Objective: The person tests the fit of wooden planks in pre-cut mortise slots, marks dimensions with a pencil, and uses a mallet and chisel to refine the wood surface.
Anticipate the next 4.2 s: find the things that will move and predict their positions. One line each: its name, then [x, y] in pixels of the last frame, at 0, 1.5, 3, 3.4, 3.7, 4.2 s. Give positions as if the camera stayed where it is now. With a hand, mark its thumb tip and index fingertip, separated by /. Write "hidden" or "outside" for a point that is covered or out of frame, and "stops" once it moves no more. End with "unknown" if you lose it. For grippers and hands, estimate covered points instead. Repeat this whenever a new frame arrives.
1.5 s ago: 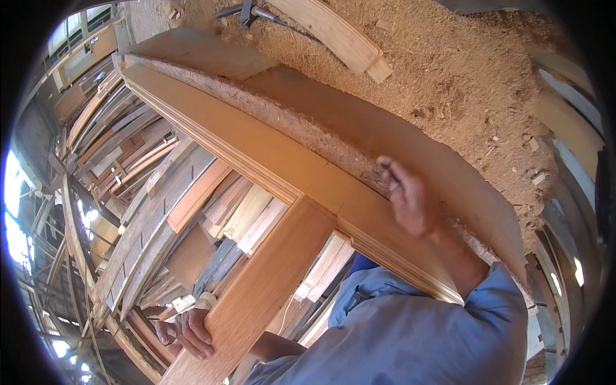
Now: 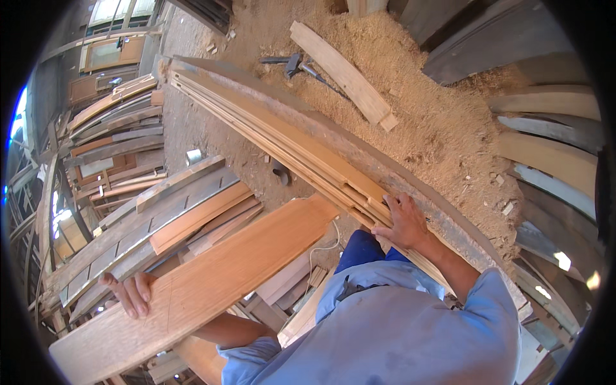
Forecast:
wide wooden plank with tenon ends: [207, 279] [375, 78] [389, 86] [389, 86] [385, 86] [383, 89]
dark pencil: hidden hidden [439, 140] [465, 144] hidden hidden
left hand: [107, 296]/[103, 278] [285, 137]/[257, 120] [299, 150]/[280, 132] [302, 143]/[290, 127] [297, 149]/[288, 135] [295, 152]/[293, 138]
right hand: [377, 233]/[388, 198] [423, 128]/[431, 120] [426, 145]/[437, 141] [457, 150]/[464, 148] [429, 135]/[434, 124] [412, 135]/[417, 124]

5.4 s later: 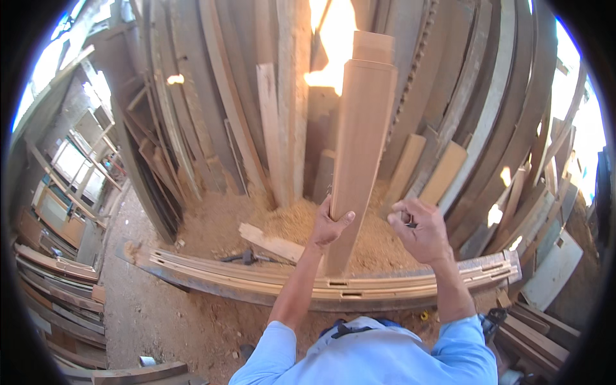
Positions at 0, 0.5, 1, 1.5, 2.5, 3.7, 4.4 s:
wide wooden plank with tenon ends: [361, 154] [306, 161] [327, 214] [314, 196] [355, 196] [363, 209] [357, 214]
dark pencil: [408, 219] [388, 228] [379, 249] [367, 251] [367, 279] [355, 300] [352, 303]
left hand: [355, 212]/[348, 196] [295, 178]/[305, 167] [297, 201]/[310, 190] [298, 189]/[313, 183] [355, 252]/[350, 234] [361, 257]/[356, 241] [357, 252]/[352, 239]
right hand: [390, 225]/[397, 212] [369, 245]/[379, 228] [362, 258]/[360, 251] [351, 268]/[362, 256] [354, 286]/[359, 274] [355, 302]/[350, 306] [350, 301]/[345, 307]

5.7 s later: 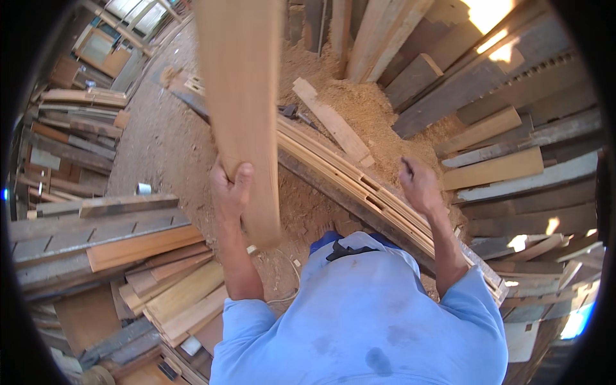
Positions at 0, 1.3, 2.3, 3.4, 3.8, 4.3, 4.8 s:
wide wooden plank with tenon ends: [243, 106] [320, 217] [429, 80] [457, 92] [444, 97] [425, 87] [299, 70]
dark pencil: [407, 167] [320, 227] [444, 130] [426, 171] [430, 169] [419, 172] [402, 180]
long grooved beam with mortises: [332, 160] [332, 160] [332, 160] [332, 160] [332, 160] [348, 163] [355, 177]
left hand: [249, 164]/[242, 153] [320, 199]/[322, 204] [372, 164]/[376, 139] [363, 182]/[373, 165] [361, 186]/[366, 174] [358, 186]/[367, 168] [365, 166]/[373, 151]
right hand: [403, 172]/[404, 162] [335, 223]/[326, 205] [409, 133]/[413, 116] [397, 169]/[401, 153] [398, 165]/[402, 150] [390, 171]/[398, 149] [392, 191]/[394, 160]

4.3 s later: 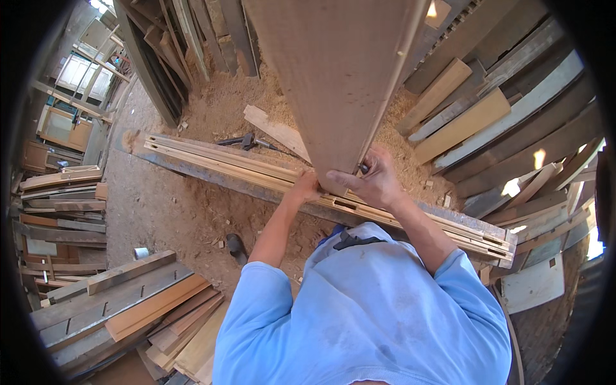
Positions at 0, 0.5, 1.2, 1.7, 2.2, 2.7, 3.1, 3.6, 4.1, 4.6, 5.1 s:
wide wooden plank with tenon ends: [342, 82] [232, 105] [326, 176] [320, 219] [320, 221] [318, 216] [317, 226] [324, 215] [306, 147] [361, 75] [361, 78]
dark pencil: [364, 167] [355, 179] [336, 203] [346, 197] [352, 192] [353, 190] [356, 187] [355, 183] [376, 111] [384, 85] [394, 95]
long grooved beam with mortises: [303, 178] [320, 186] [320, 186] [314, 184] [315, 188] [309, 190] [312, 186] [305, 186] [318, 175] [318, 175] [312, 178]
left hand: [328, 193]/[331, 174] [316, 178]/[322, 159] [271, 181]/[287, 160] [268, 195]/[279, 186] [268, 190]/[279, 182] [273, 182]/[280, 174] [266, 188]/[280, 177] [269, 189]/[283, 180] [279, 145]/[279, 122] [334, 112]/[336, 100] [328, 187]/[329, 175]
right hand: [334, 177]/[336, 153] [347, 193]/[342, 162] [345, 211]/[343, 196] [352, 204]/[350, 198] [353, 195]/[356, 195] [353, 195]/[353, 193] [356, 189]/[356, 188] [352, 185]/[354, 188] [369, 117]/[363, 111] [370, 89]/[381, 86] [374, 97]/[384, 94]

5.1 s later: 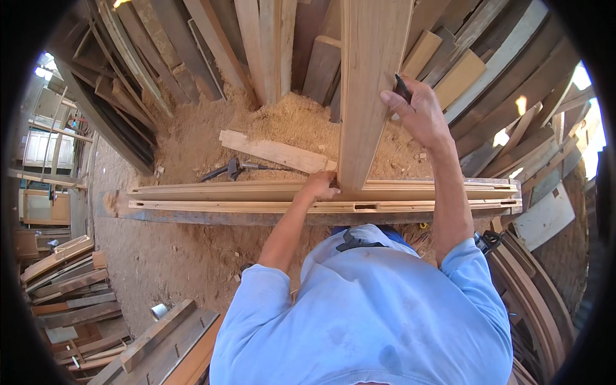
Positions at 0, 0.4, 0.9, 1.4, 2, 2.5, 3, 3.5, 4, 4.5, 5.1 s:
wide wooden plank with tenon ends: [371, 77] [379, 73] [405, 51] [345, 63] [342, 79] stops
dark pencil: [402, 88] [407, 92] [425, 55] [367, 82] [361, 116] [357, 138] [323, 258] [309, 330] hidden hidden hidden
long grooved beam with mortises: [320, 189] [319, 186] [314, 191] [310, 197] stops
left hand: [338, 193]/[334, 180] [336, 192]/[336, 181] [304, 183]/[289, 171] [294, 196]/[274, 191] [297, 201]/[282, 198] [295, 198]/[277, 192] [318, 252]/[322, 244] [313, 325]/[305, 332] [211, 205]/[193, 222] [227, 199]/[199, 211] [237, 197]/[211, 215]
right hand: [385, 94]/[390, 87] [374, 108]/[381, 88] [390, 64]/[392, 51] [347, 90]/[349, 85] [347, 101]/[354, 95] [351, 135]/[348, 136] [324, 250]/[313, 242] [305, 211]/[299, 199] [304, 162]/[303, 154] [250, 166]/[253, 163] [232, 168]/[231, 164]

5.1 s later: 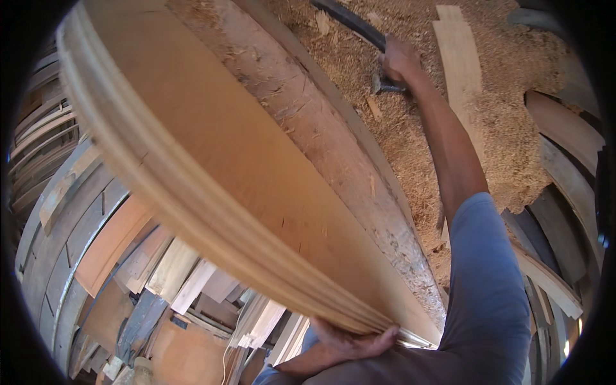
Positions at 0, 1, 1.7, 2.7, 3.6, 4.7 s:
dark metal mallet: [371, 35] [382, 54] [389, 48] [400, 50] [481, 281] [448, 328]
wide chisel with worn handle: hidden hidden [396, 43] [388, 52] [451, 289] outside
left hand: [395, 326]/[324, 302] [391, 312]/[309, 298] [396, 316]/[313, 291] [400, 315]/[318, 297] [443, 341]/[415, 333] outside
right hand: [387, 53]/[390, 41] [420, 97]/[420, 84] [410, 86]/[414, 79] [418, 87]/[423, 87] [458, 309]/[469, 293] [443, 328]/[447, 319]

